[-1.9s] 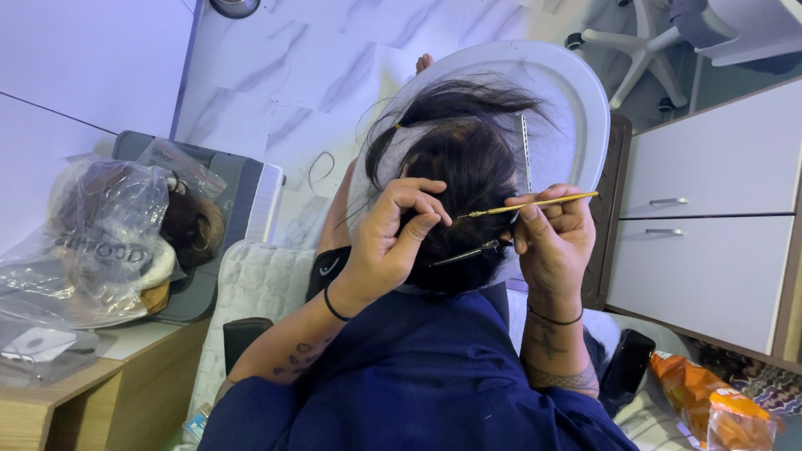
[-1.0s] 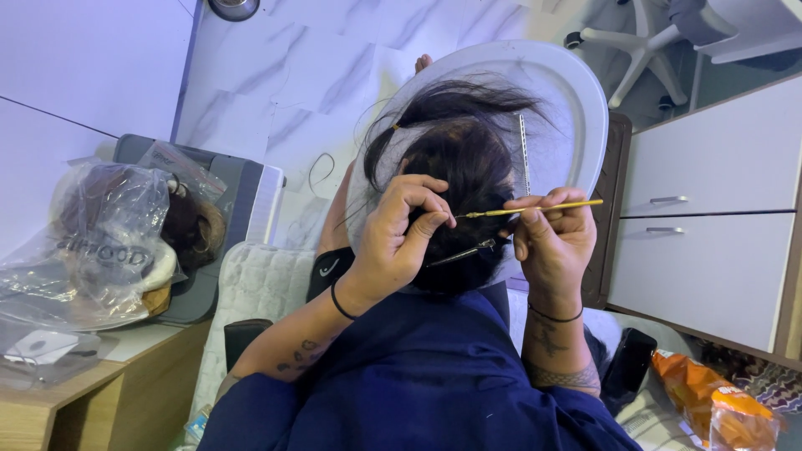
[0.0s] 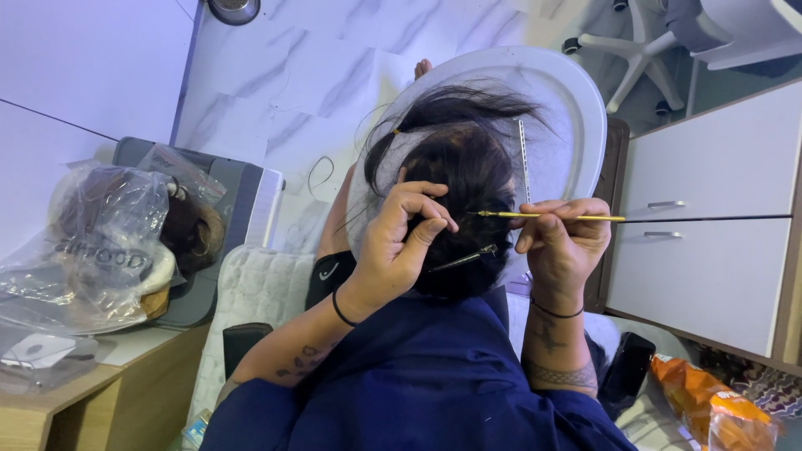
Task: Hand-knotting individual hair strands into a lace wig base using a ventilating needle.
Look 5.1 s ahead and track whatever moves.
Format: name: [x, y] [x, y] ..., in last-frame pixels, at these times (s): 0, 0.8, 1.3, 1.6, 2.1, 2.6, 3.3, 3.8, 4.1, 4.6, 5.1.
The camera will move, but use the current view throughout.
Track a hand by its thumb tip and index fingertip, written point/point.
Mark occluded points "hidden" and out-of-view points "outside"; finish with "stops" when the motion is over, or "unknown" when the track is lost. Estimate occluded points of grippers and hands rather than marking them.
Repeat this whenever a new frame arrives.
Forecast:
gold ventilating needle: [549, 215] [571, 178] [578, 201] [545, 217] [543, 221] [525, 207] [525, 210] [534, 212] [535, 217] [560, 210] [591, 177]
left hand: [440, 217]/[437, 224] [448, 229]/[441, 234] [475, 269]/[465, 270] [475, 270]/[465, 271] [474, 268]/[465, 269] [459, 258]/[452, 259] [433, 214]/[430, 222] [445, 218]/[440, 222] stops
right hand: [547, 214]/[567, 212] [576, 173]/[591, 178] [588, 196]/[591, 198] [545, 219]/[569, 211] [540, 223]/[567, 218] [525, 205]/[544, 197] [526, 208]/[546, 202] [541, 206]/[558, 203] [535, 214]/[557, 209] [564, 205]/[580, 210] [600, 173]/[606, 181]

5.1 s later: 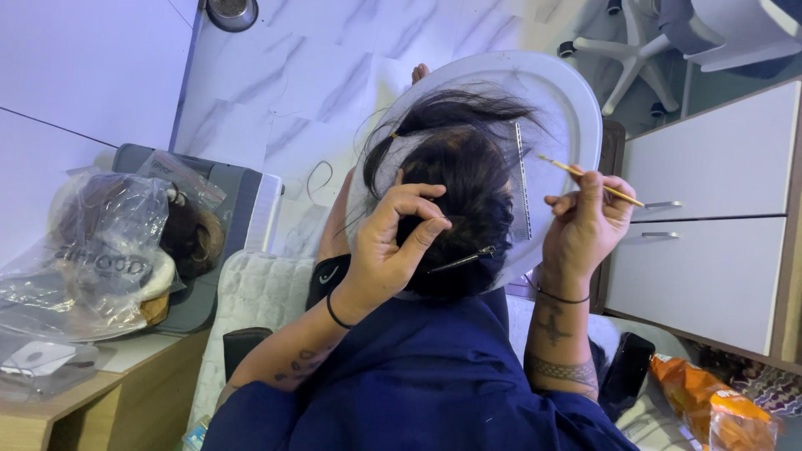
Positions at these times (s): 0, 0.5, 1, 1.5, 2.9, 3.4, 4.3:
gold ventilating needle: [589, 179] [526, 220] [589, 195] [537, 223] [520, 211] [520, 212] [528, 214]
left hand: [443, 221]/[437, 222] [458, 221]/[451, 219] [469, 275]/[462, 270] [468, 278]/[459, 275] [432, 219]/[423, 218] [425, 222]/[420, 228] [426, 217]/[424, 224]
right hand: [597, 175]/[604, 183] [520, 219]/[539, 219] [603, 190]/[604, 196] [532, 224]/[560, 217] [516, 214]/[539, 204] [517, 213]/[539, 203] [527, 212]/[548, 206]

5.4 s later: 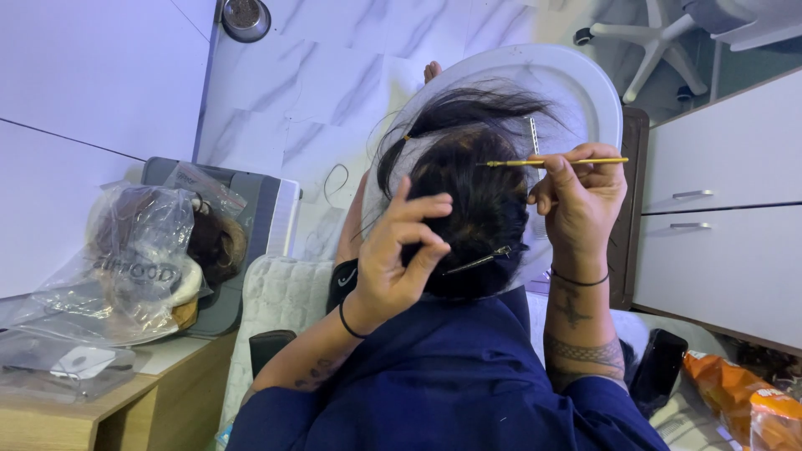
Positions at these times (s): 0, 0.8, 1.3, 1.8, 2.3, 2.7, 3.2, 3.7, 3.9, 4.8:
gold ventilating needle: [555, 162] [551, 216] [550, 218] [534, 204] [533, 206] [533, 206] [541, 205] [543, 208] [540, 212] [552, 173]
left hand: [447, 241]/[438, 243] [484, 275]/[477, 272] [484, 275]/[476, 274] [482, 275]/[474, 274] [445, 221]/[436, 220] [437, 227]/[433, 231] [444, 225]/[440, 232] [427, 216]/[426, 223] [429, 218]/[429, 225] [432, 222]/[429, 229]
right hand: [555, 156]/[573, 157] [549, 217]/[576, 207] [544, 219]/[575, 211] [532, 205]/[551, 196] [532, 209]/[553, 198] [532, 209]/[552, 198] [539, 206]/[563, 194] [543, 206]/[564, 198] [539, 213]/[563, 203] [557, 167]/[578, 167]

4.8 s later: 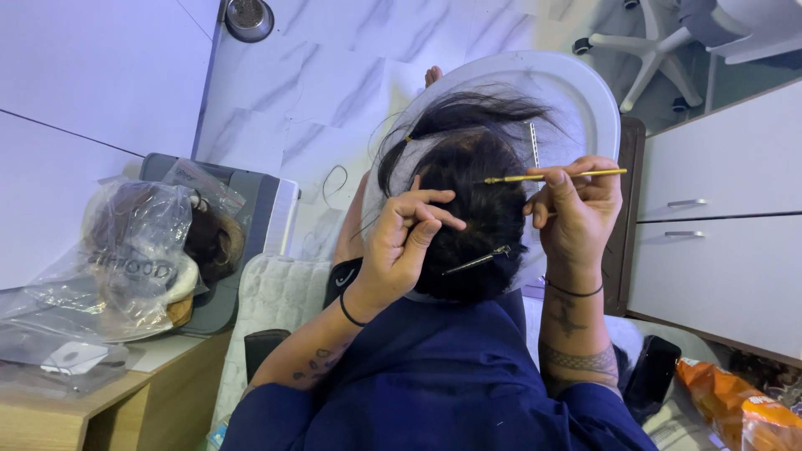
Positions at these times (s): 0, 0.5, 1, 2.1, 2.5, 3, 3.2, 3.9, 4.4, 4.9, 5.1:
gold ventilating needle: [553, 175] [590, 159] [551, 217] [534, 210] [532, 211] [534, 210] [541, 207] [547, 221] [562, 174] [562, 214] [537, 211]
left hand: [435, 219]/[432, 226] [480, 271]/[472, 272] [484, 271]/[475, 269] [455, 239]/[449, 237] [444, 219]/[433, 218] [439, 216]/[435, 223] [445, 217]/[440, 225] [445, 216]/[441, 223] [448, 223]/[441, 228] [445, 224]/[440, 230] [449, 232]/[441, 238]
right hand: [558, 169]/[578, 170] [599, 153]/[609, 161] [550, 218]/[574, 211] [535, 212]/[555, 202] [534, 212]/[554, 202] [536, 210]/[559, 201] [543, 208]/[567, 198] [552, 213]/[571, 212] [568, 169]/[588, 172] [566, 210]/[583, 211] [533, 207]/[553, 206]

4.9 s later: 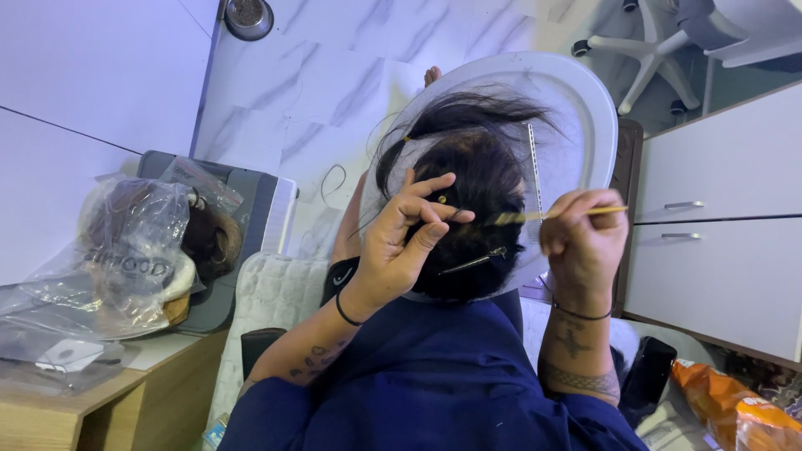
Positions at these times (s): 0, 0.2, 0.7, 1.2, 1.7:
gold ventilating needle: [560, 214] [535, 210] [560, 215] [543, 221] [540, 213]
left hand: [443, 223]/[438, 229] [447, 231]/[439, 237] [478, 268]/[470, 267] [480, 270]/[471, 270] [473, 269]/[464, 269]
right hand: [564, 209]/[581, 211] [532, 207]/[551, 206] [566, 211]/[580, 208] [542, 223]/[569, 217] [541, 211]/[561, 209]

